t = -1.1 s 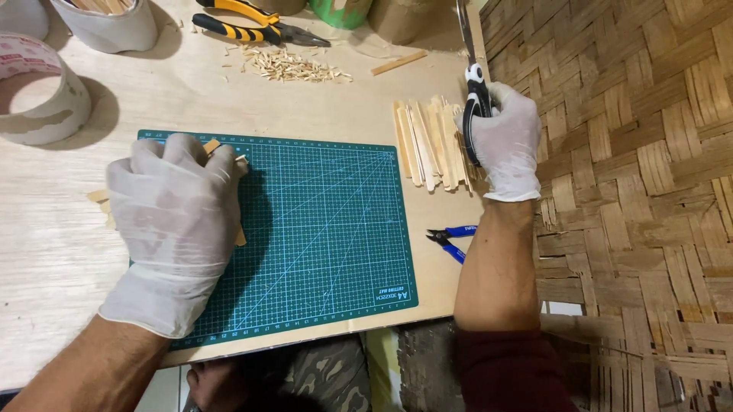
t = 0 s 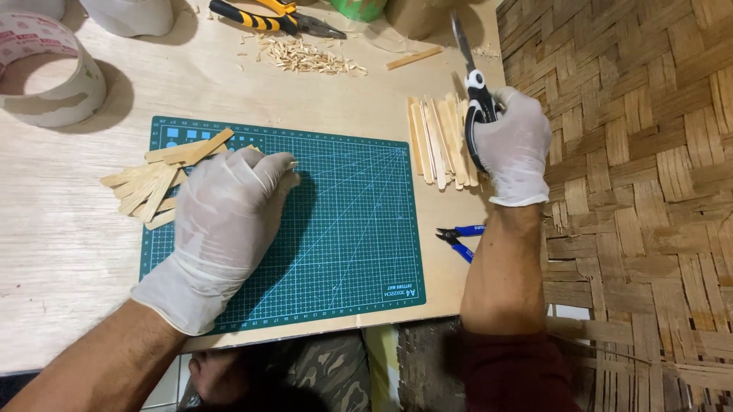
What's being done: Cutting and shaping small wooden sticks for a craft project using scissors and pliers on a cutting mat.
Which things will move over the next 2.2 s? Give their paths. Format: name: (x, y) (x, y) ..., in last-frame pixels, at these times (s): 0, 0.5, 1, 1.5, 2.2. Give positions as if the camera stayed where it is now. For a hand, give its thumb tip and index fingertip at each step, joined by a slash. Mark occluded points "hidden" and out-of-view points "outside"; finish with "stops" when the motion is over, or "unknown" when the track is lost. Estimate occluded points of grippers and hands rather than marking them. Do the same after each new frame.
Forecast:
black and white scissors: (476, 87) (389, 92) (364, 124) (353, 135) (342, 132)
long wooden craft stick: hidden (356, 147) (330, 156) (325, 163) (267, 134)
short wooden stick piece: hidden (311, 174) (318, 176) (316, 180) (284, 149)
left hand: (288, 178)/(285, 166) (306, 193)/(308, 162) (308, 189)/(309, 183) (307, 190)/(314, 174) (294, 167)/(293, 165)
right hand: (477, 111)/(480, 102) (363, 144)/(370, 91) (332, 159)/(341, 118) (332, 173)/(332, 128) (319, 179)/(335, 119)

